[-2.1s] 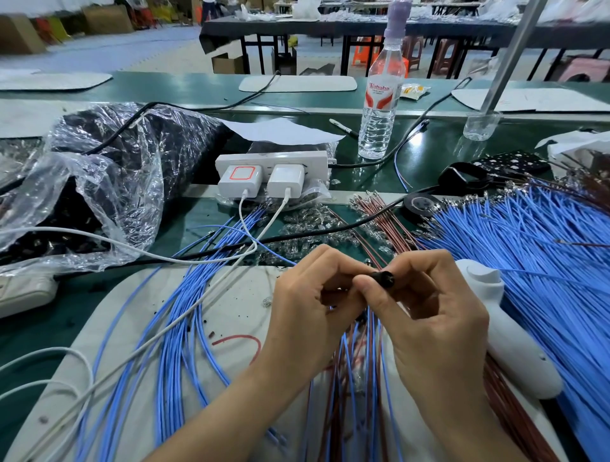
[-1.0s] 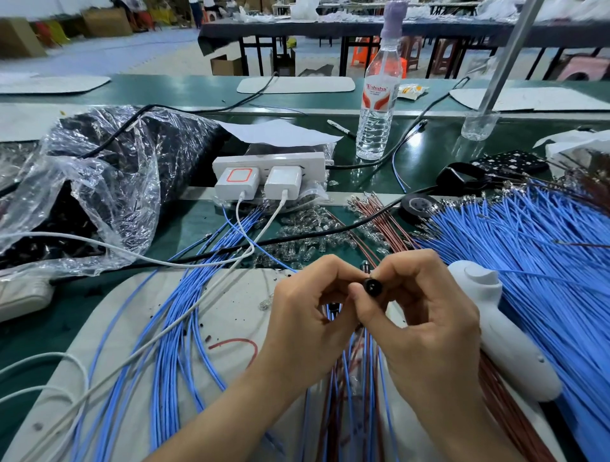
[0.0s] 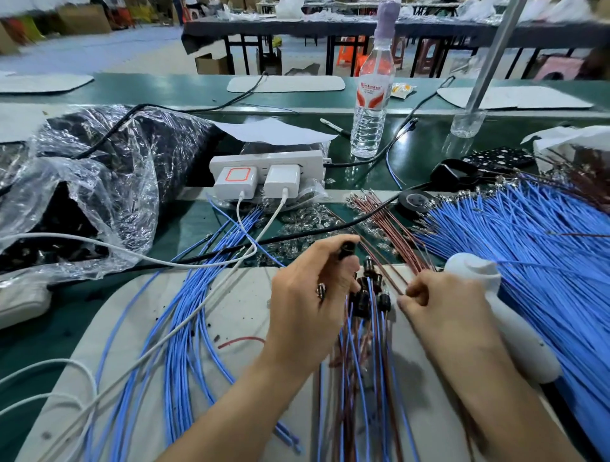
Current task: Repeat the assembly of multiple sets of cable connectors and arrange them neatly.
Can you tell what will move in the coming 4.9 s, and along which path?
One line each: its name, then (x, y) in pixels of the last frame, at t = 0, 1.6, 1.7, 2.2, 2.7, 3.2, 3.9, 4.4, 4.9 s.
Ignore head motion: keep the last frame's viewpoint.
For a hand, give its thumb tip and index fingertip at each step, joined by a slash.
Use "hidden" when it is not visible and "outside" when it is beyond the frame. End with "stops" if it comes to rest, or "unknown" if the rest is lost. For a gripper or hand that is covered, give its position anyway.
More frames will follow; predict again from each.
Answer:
black connector socket: (347, 249) hidden hidden hidden hidden (346, 245) (333, 245) (351, 249) (376, 261)
red-brown wire: (448, 381) hidden hidden hidden hidden (404, 174) (312, 210) (352, 332) (355, 338)

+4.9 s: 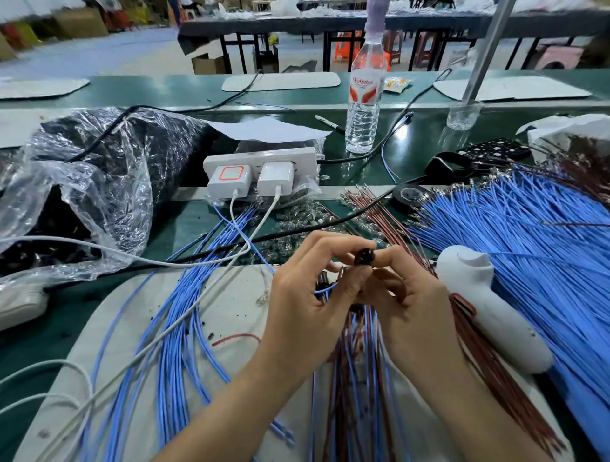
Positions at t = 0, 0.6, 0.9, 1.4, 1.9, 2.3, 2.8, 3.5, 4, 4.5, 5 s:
black connector socket: (364, 256) (374, 265) (373, 266) (373, 261) (287, 227) (299, 227) (336, 250) (353, 264) (361, 256) (366, 261) (364, 263)
blue wire: (261, 257) (266, 255) (265, 255) (262, 259) (228, 234) (231, 237) (244, 245) (261, 255) (266, 250) (265, 249) (270, 247)
red-brown wire: (345, 333) hidden hidden hidden hidden (396, 393) (401, 396) (403, 392) (410, 381) (412, 383) (412, 377)
small clear bulb: hidden hidden hidden hidden hidden hidden (367, 220) (369, 262) hidden hidden hidden
left hand: (363, 261)/(371, 240) (374, 266)/(383, 247) (375, 267)/(382, 249) (371, 270)/(379, 244) (297, 234)/(300, 213) (308, 234)/(318, 226) (345, 255)/(352, 244) (357, 272)/(367, 250) (354, 271)/(356, 247) (355, 269)/(359, 259) (350, 265)/(360, 254)
right hand: (353, 269)/(354, 272) (359, 275)/(353, 268) (358, 282)/(348, 269) (361, 286)/(341, 269) (367, 243)/(352, 237) (340, 233)/(350, 226) (369, 221)/(367, 218) (378, 257)/(373, 244) (362, 266)/(360, 237) (358, 267)/(357, 240) (355, 267)/(353, 245)

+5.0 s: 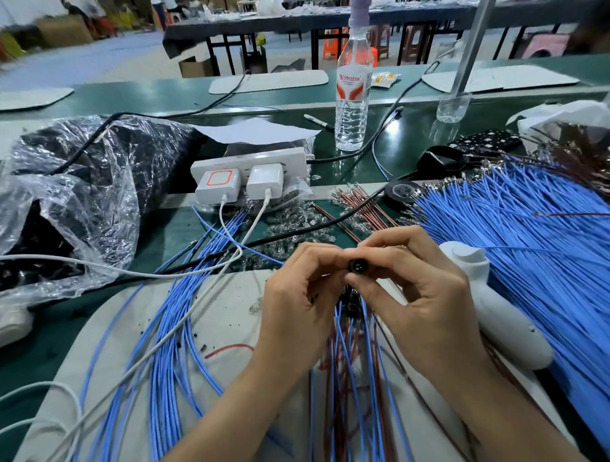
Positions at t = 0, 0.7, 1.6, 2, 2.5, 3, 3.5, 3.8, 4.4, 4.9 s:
black connector socket: (357, 266) (360, 265) (360, 269) (363, 258) (353, 264) (355, 266) (353, 267) (353, 271) (357, 281) (356, 280)
blue wire: (259, 254) (255, 255) (257, 256) (246, 257) (256, 257) (257, 260) (255, 262) (255, 263) (263, 265) (262, 267)
red-brown wire: (412, 383) (405, 382) (406, 384) (401, 389) (407, 394) (406, 392) (403, 391) (398, 395) (391, 405) (375, 411)
small clear bulb: hidden hidden hidden hidden (379, 247) (369, 259) (363, 262) (364, 274) stops
left hand: (343, 268)/(352, 257) (343, 273)/(344, 263) (345, 275)/(344, 266) (350, 272)/(348, 252) (357, 270)/(366, 254) (358, 272)/(361, 257) (356, 271)/(357, 253) (358, 275)/(360, 252) (360, 285)/(362, 264) (361, 283)/(364, 265)
right hand: (348, 271)/(344, 249) (347, 275)/(345, 249) (347, 277)/(348, 253) (346, 271)/(354, 247) (388, 247)/(375, 233) (375, 258)/(374, 249) (368, 262)/(367, 249) (369, 264)/(363, 243) (372, 271)/(363, 264) (363, 268)/(359, 266)

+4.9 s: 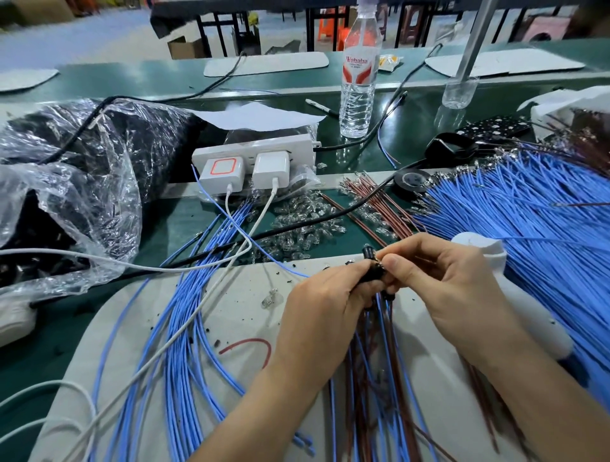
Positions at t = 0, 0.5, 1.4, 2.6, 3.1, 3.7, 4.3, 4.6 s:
black connector socket: (373, 272) (375, 268) (365, 259) (378, 272) (377, 270) (380, 276) (375, 266) (381, 264)
blue wire: (274, 260) (265, 256) (266, 244) (266, 254) (265, 255) (267, 260) (264, 256) (267, 254)
red-brown wire: (396, 405) (399, 403) (417, 400) (401, 403) (401, 403) (397, 402) (401, 410) (403, 414)
small clear bulb: (378, 264) (380, 260) (382, 260) (396, 259) (390, 261) (392, 268) (384, 261) (388, 262)
left hand: (379, 275)/(380, 257) (377, 269)/(378, 243) (358, 260)/(381, 247) (384, 277)/(389, 255) (384, 275)/(386, 253) (384, 283)/(381, 264) (387, 271)/(382, 266) (385, 267)/(393, 247)
right hand: (381, 261)/(377, 258) (385, 259)/(380, 259) (393, 251)/(384, 255) (404, 249)/(396, 253) (396, 255)/(387, 254) (398, 265)/(391, 271) (395, 254)/(376, 254) (405, 252)/(369, 268)

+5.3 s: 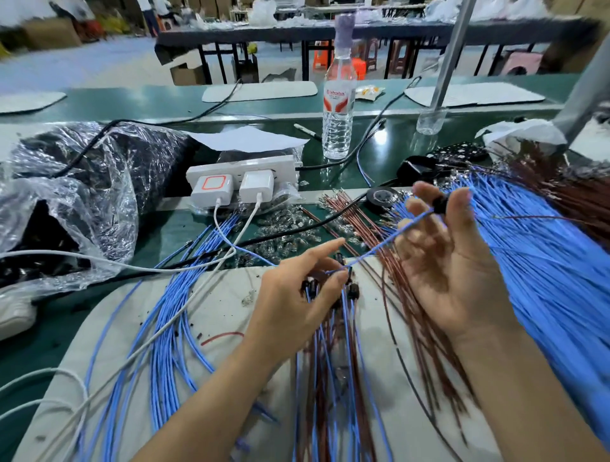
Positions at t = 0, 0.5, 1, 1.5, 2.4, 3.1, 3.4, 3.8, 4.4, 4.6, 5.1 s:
black connector socket: (440, 204) (427, 220) (336, 264) (336, 263) hidden hidden hidden hidden hidden hidden hidden
blue wire: (367, 253) (360, 244) (333, 338) hidden hidden hidden hidden hidden hidden hidden hidden
red-brown wire: (393, 335) (287, 357) hidden hidden hidden hidden hidden hidden hidden hidden hidden
blue wire: hidden hidden hidden (184, 299) (323, 307) (331, 286) (336, 287) (363, 274) (413, 239) (414, 230) (405, 231)
black connector socket: hidden hidden hidden hidden hidden hidden hidden hidden (261, 328) (280, 312) (321, 278)
left hand: (348, 271)/(345, 233) (362, 275)/(379, 238) (262, 303)/(269, 303) (198, 262)/(195, 261) (338, 198)/(351, 159) (75, 232)/(69, 237) (97, 262)/(96, 267) (87, 232)/(75, 232) (257, 305)/(268, 308) (308, 266)/(311, 256) (330, 286)/(332, 266)
right hand: (460, 192)/(414, 190) (431, 204)/(441, 206) (334, 270)/(339, 256) (336, 266)/(336, 260) (316, 288)/(290, 302) (354, 249)/(335, 259) (349, 249)/(328, 260) (336, 262)/(330, 266) (360, 248)/(355, 237) (375, 233)/(364, 232) (392, 230)/(370, 226)

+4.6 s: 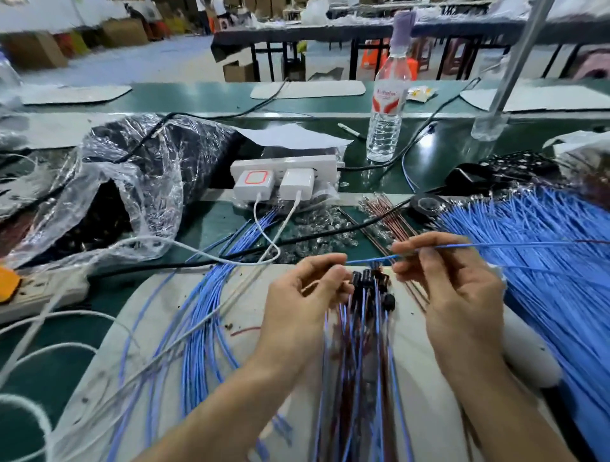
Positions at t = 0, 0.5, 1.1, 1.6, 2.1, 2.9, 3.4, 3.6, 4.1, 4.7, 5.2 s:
blue wire: (467, 246) (460, 247) (459, 267) (447, 271) (431, 262) (350, 205) (250, 273) (246, 273) (241, 276) (242, 274) (241, 267)
black connector socket: (312, 315) (356, 285) (352, 285) (356, 291) (363, 289) (517, 234) (367, 278) stops
left hand: (345, 271)/(349, 261) (365, 294)/(370, 274) (360, 290)/(361, 270) (366, 294)/(369, 278) (376, 294)/(355, 285) (271, 245)/(276, 226) (360, 280)/(371, 265) (366, 279)/(366, 271) (361, 280)/(367, 271) (358, 283)/(368, 274) (358, 284)/(368, 272)
right hand: (421, 244)/(409, 242) (444, 244)/(419, 237) (437, 258)/(420, 247) (419, 259)/(396, 262) (373, 260)/(365, 275) (546, 223)/(555, 218) (355, 282)/(369, 263) (360, 279)/(376, 265) (353, 283)/(368, 270) (360, 286)/(370, 275) (353, 282)/(356, 267)

